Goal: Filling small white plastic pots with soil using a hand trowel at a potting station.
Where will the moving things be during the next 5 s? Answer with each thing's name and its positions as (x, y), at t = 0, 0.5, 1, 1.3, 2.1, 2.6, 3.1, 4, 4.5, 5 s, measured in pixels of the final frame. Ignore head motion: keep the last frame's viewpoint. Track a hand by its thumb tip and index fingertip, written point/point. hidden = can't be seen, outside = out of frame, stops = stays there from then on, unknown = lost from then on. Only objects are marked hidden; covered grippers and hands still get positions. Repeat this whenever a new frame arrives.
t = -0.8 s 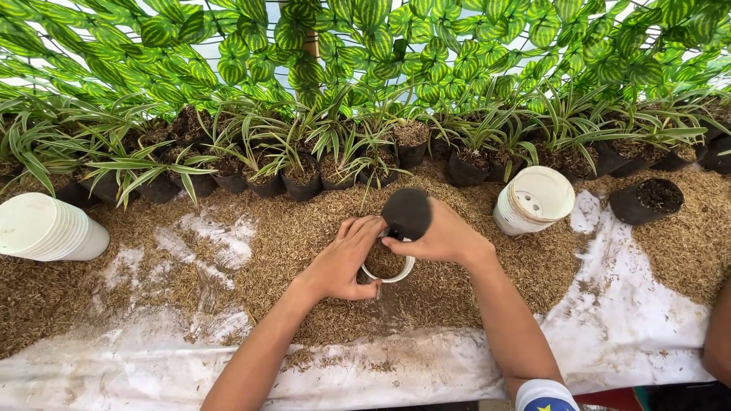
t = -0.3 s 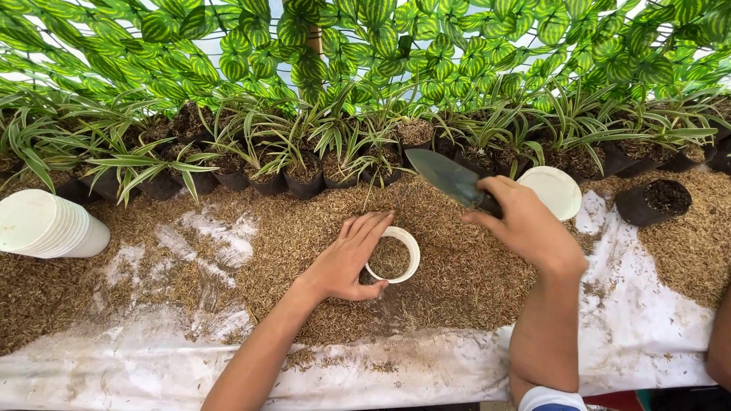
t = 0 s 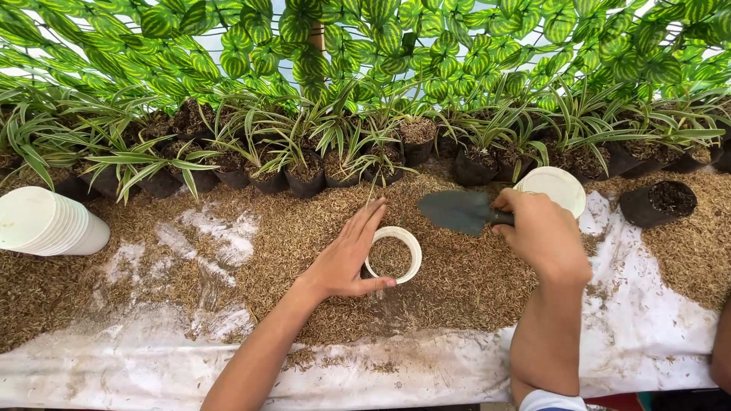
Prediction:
dark hand trowel: (468, 212) (431, 218) (436, 217) (436, 214) (444, 174) (421, 212) (419, 219) (418, 217) (420, 221) (412, 230)
left hand: (401, 287)/(387, 208) (399, 286)/(382, 208) (401, 296)/(379, 203) (401, 297)/(379, 204) (397, 303)/(383, 208) (398, 298)/(385, 208) stops
right hand: (501, 234)/(499, 210) (451, 233)/(447, 219) (468, 228)/(462, 210) (461, 231)/(457, 218) (469, 199)/(464, 172) (409, 250)/(395, 223) (396, 258)/(389, 237) (399, 248)/(391, 232) (408, 250)/(400, 230) (398, 270)/(382, 250)

